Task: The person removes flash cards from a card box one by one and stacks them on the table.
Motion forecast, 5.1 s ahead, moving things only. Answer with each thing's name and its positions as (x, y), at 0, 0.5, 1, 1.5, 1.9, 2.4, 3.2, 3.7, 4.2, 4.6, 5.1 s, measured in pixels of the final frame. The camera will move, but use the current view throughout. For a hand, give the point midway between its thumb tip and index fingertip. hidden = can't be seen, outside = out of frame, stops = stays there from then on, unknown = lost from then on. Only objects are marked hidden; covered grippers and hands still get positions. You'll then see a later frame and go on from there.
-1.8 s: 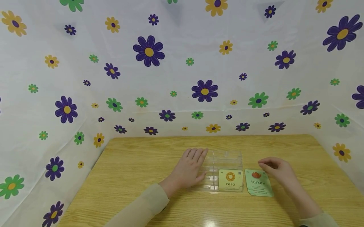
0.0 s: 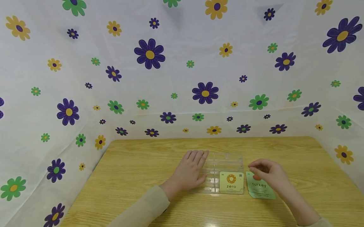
right hand: (239, 165) (237, 166) (235, 167) (234, 168) (233, 169) (232, 170) (231, 171) (231, 171) (232, 170) (232, 168) (232, 166)

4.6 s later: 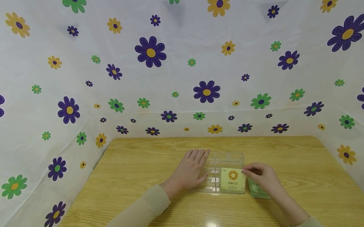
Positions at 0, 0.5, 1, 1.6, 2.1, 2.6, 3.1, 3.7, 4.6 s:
yellow "zero" flash card: (233, 179) (233, 177) (234, 176) (235, 174) (236, 174) (239, 172) (242, 171) (245, 170) (254, 170)
right hand: (233, 168) (233, 166) (234, 164) (235, 161) (236, 160) (239, 158) (242, 158) (246, 158) (253, 158)

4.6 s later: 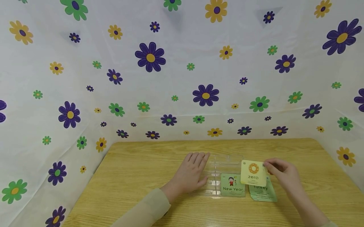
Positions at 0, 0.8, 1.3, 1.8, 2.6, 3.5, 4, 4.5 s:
yellow "zero" flash card: (254, 173) (260, 176) (260, 179) (260, 180) (261, 183) stops
right hand: (253, 160) (258, 163) (258, 165) (258, 166) stops

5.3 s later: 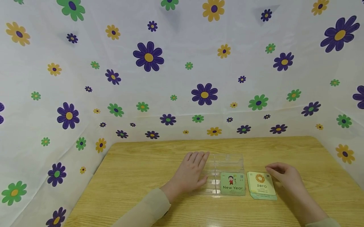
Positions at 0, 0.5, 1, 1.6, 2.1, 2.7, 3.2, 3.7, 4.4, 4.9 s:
right hand: (255, 164) (253, 164) (250, 164) (246, 164) (242, 165) (239, 166) (236, 167) (234, 168) (233, 170) (232, 171)

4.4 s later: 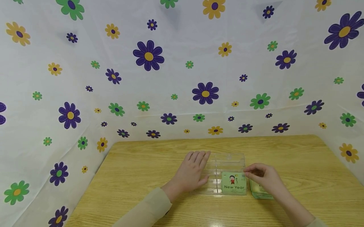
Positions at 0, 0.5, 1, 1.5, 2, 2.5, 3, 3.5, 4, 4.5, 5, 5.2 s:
green "New Year" flash card: (234, 183) (234, 183) (233, 183) (233, 183) (234, 183) (234, 182) (234, 181) (234, 179) (236, 176) (240, 174) (244, 173) (246, 173)
right hand: (235, 169) (233, 170) (233, 171) (233, 171) (233, 170) (233, 169) (234, 168) (234, 166) (236, 163) (240, 161) (244, 160) (245, 160)

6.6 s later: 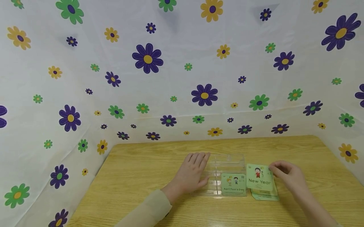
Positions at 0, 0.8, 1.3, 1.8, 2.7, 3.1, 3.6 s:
green "New Year" flash card: (259, 177) (262, 180) (261, 182) (261, 183) (261, 183) stops

